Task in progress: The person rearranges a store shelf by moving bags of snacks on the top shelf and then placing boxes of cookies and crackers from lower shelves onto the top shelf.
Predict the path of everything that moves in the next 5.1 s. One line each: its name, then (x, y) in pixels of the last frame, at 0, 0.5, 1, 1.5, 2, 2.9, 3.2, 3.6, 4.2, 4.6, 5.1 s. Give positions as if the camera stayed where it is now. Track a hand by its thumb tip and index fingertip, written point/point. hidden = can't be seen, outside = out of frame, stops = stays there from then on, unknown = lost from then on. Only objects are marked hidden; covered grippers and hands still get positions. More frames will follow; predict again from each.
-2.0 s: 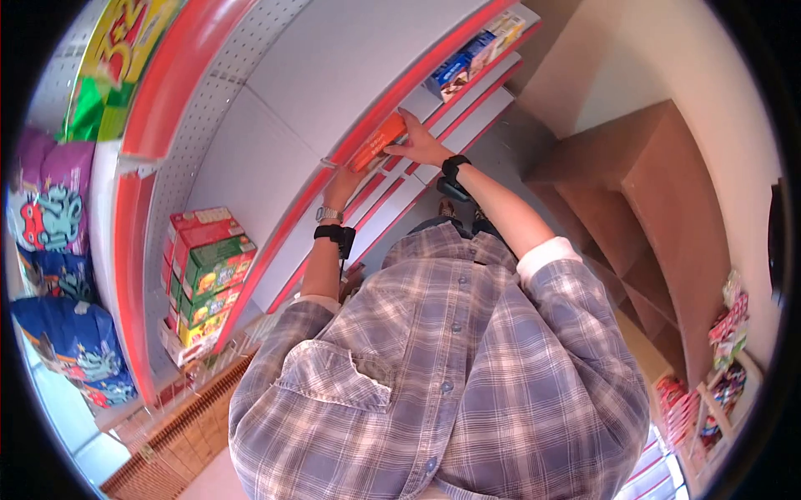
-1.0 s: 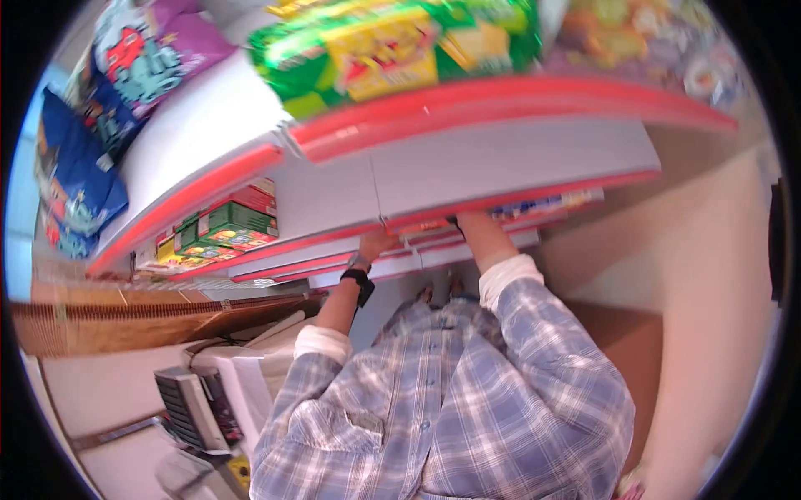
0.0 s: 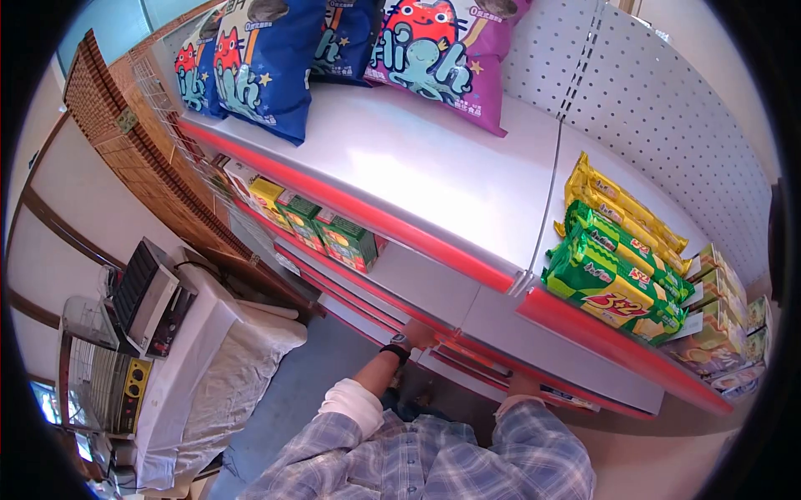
stack of orange wafer boxes: (473, 355) (473, 351) (472, 349) (466, 345) (466, 344) (465, 347) (462, 345) (446, 348) (388, 381) (495, 311) (532, 329)
left hand: (436, 344)/(433, 333) (434, 341)/(434, 331) (439, 338)/(441, 326) (438, 340)/(438, 333) (439, 341)/(442, 330) (437, 338)/(440, 331) (433, 335)/(426, 331) (418, 351)/(419, 326) (341, 383)/(333, 337) (435, 313)/(456, 258) (489, 336)/(516, 279)
right hand: (497, 336)/(499, 334) (495, 337)/(496, 335) (489, 345)/(493, 344) (496, 342)/(500, 338) (495, 345)/(495, 342) (493, 348)/(490, 346) (475, 359)/(482, 354) (467, 374)/(485, 352) (441, 409)/(455, 366) (528, 356)/(564, 307) (554, 371)/(585, 325)

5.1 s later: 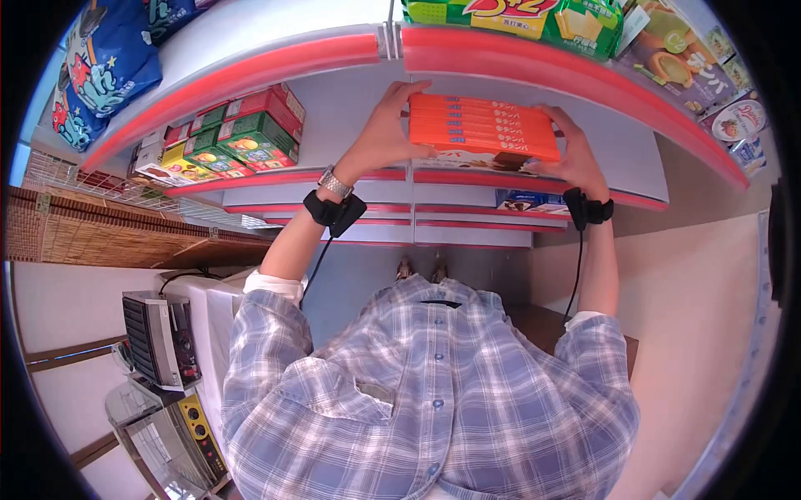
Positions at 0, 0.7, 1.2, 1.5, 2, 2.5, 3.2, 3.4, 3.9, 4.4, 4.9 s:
bunch of blue Oreo boxes: (516, 199) (516, 199) (516, 199) (516, 199) (516, 199) (516, 199) (516, 199) (516, 199) (525, 199) (532, 246) (625, 183)
left hand: (436, 152)/(432, 84) (465, 149)/(415, 92) (452, 128)/(415, 94) (448, 122)/(421, 99) (453, 126)/(424, 99) (450, 127)/(428, 105) (492, 258)/(503, 224) (512, 232)/(515, 193) (521, 203)/(504, 197) (512, 260)/(523, 220) (541, 226)/(527, 193)
right hand: (531, 166)/(537, 105) (563, 134)/(547, 110) (561, 127)/(543, 113) (537, 128)/(535, 113) (539, 125)/(538, 110) (539, 123)/(540, 108) (559, 213)/(563, 216) (543, 238)/(546, 240) (566, 259)/(568, 254) (539, 261)/(555, 229) (613, 207)/(616, 177)

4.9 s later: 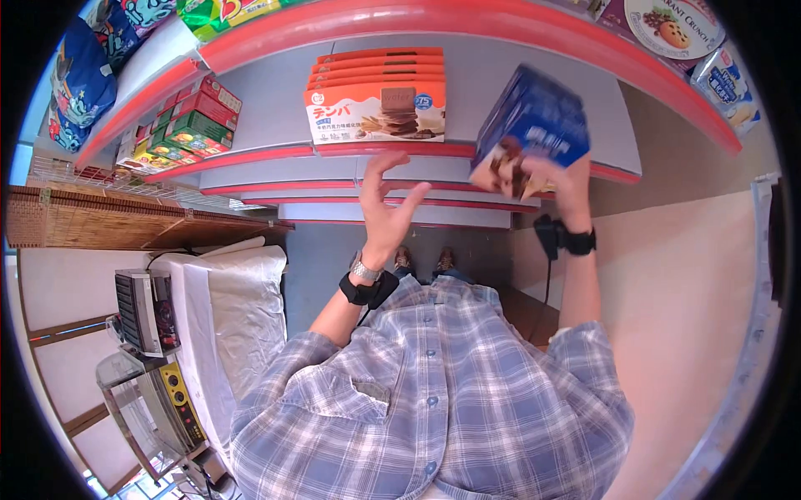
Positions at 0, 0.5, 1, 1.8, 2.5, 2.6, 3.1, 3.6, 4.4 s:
bunch of blue Oreo boxes: (531, 132) (487, 95) stops
bunch of pink, blue and black Oreo boxes: (495, 173) (495, 173) (495, 173) (485, 171) (591, 163) (599, 125) (547, 108) stops
left hand: (429, 189)/(405, 155) (412, 210)/(405, 197) (433, 228)/(427, 204) (438, 241)/(434, 218) (440, 231)/(437, 211) (452, 234)/(451, 214) (467, 246)/(468, 229) (468, 241)/(469, 223) (457, 237)/(458, 219)
right hand: (522, 165)/(531, 130) (485, 122)/(500, 65) (508, 150)/(540, 96) (481, 182)/(482, 159) (597, 203)/(620, 123) (603, 158)/(628, 89) (558, 123)/(542, 52) (544, 121)/(535, 49) (503, 208)/(508, 190)

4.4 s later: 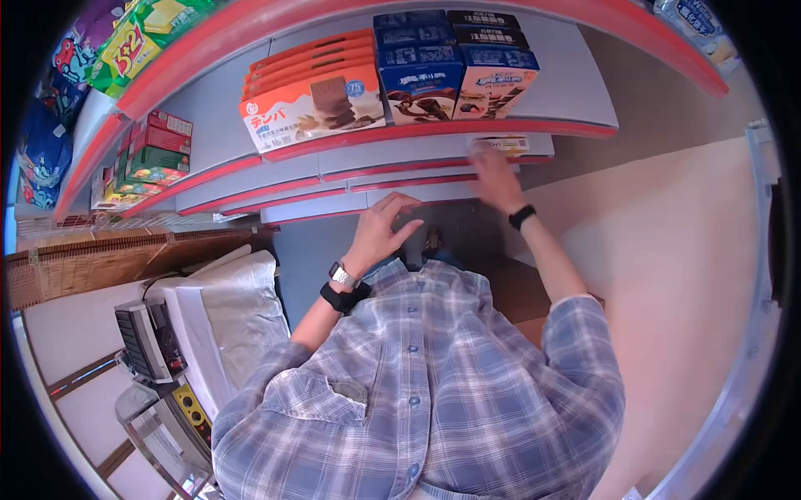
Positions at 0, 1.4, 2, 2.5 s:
white and yellow wafer boxes: (504, 146) (558, 83) (543, 83) (546, 82)
left hand: (418, 222)/(416, 203) (410, 218)/(408, 203) (403, 212)/(401, 196) (407, 208)/(406, 191)
right hand: (471, 181)/(473, 162) (570, 105)/(556, 41) (553, 113)/(528, 47) (541, 119)/(532, 34)

